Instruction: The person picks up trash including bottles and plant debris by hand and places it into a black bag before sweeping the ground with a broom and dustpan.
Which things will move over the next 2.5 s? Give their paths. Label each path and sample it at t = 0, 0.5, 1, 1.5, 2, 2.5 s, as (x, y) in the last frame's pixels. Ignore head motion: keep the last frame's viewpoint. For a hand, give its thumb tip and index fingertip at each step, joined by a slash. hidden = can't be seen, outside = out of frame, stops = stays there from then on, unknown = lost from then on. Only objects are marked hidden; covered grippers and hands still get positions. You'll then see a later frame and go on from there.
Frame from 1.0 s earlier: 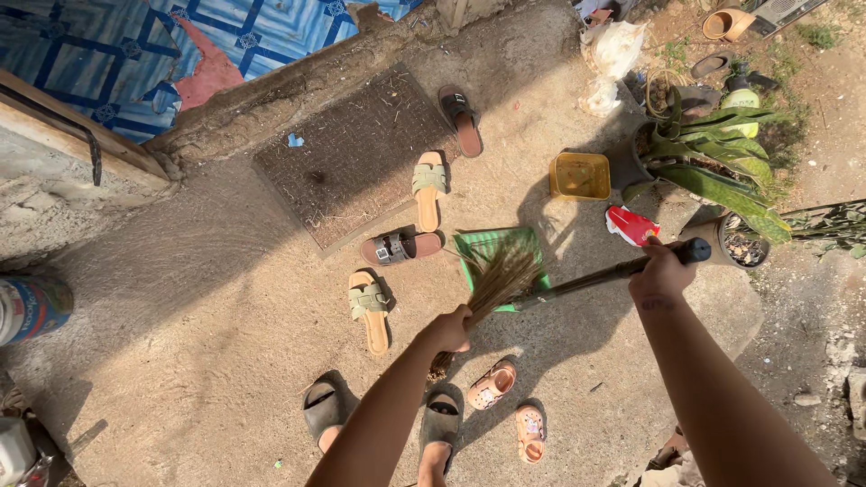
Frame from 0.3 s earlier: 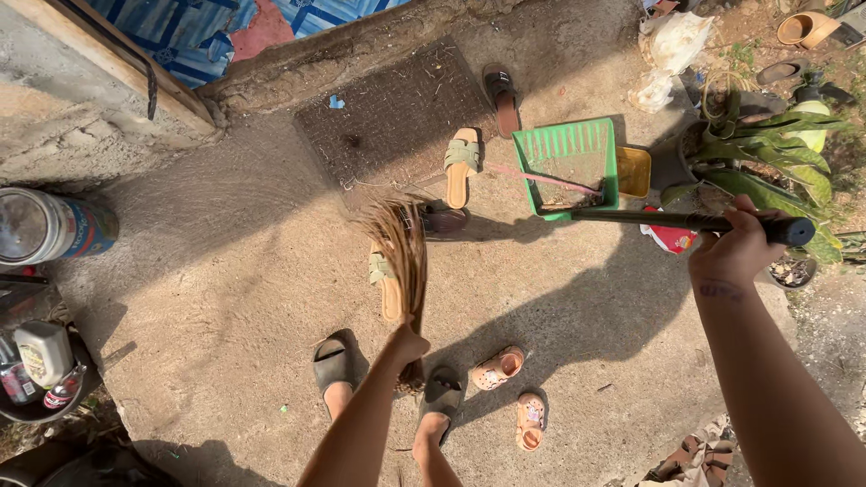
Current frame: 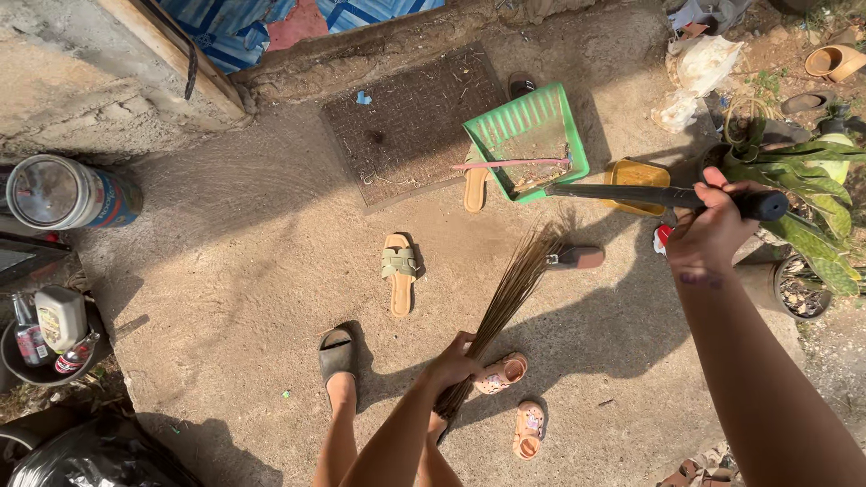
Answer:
brown stick broom: (495, 322) (349, 322) (494, 338) (292, 315) (329, 154) (290, 77)
green long-handled dustpan: (530, 146) (441, 147) (401, 173) (437, 177) (427, 95) (442, 36)
brown sandal with black strap: (567, 257) hidden hidden hidden (618, 265) hidden
tan sandal with green strap: (399, 273) (399, 273) (550, 262) (583, 266) stops
left hand: (474, 373)/(467, 338) (384, 368)/(357, 344) (476, 404)/(472, 366) (292, 380)/(280, 341) (336, 203)/(318, 176) (310, 103)/(291, 88)
right hand: (702, 187)/(738, 185) (601, 152)/(630, 146) (562, 162)/(586, 159) (593, 151)/(617, 150) (565, 60)/(589, 58) (507, 11)/outside

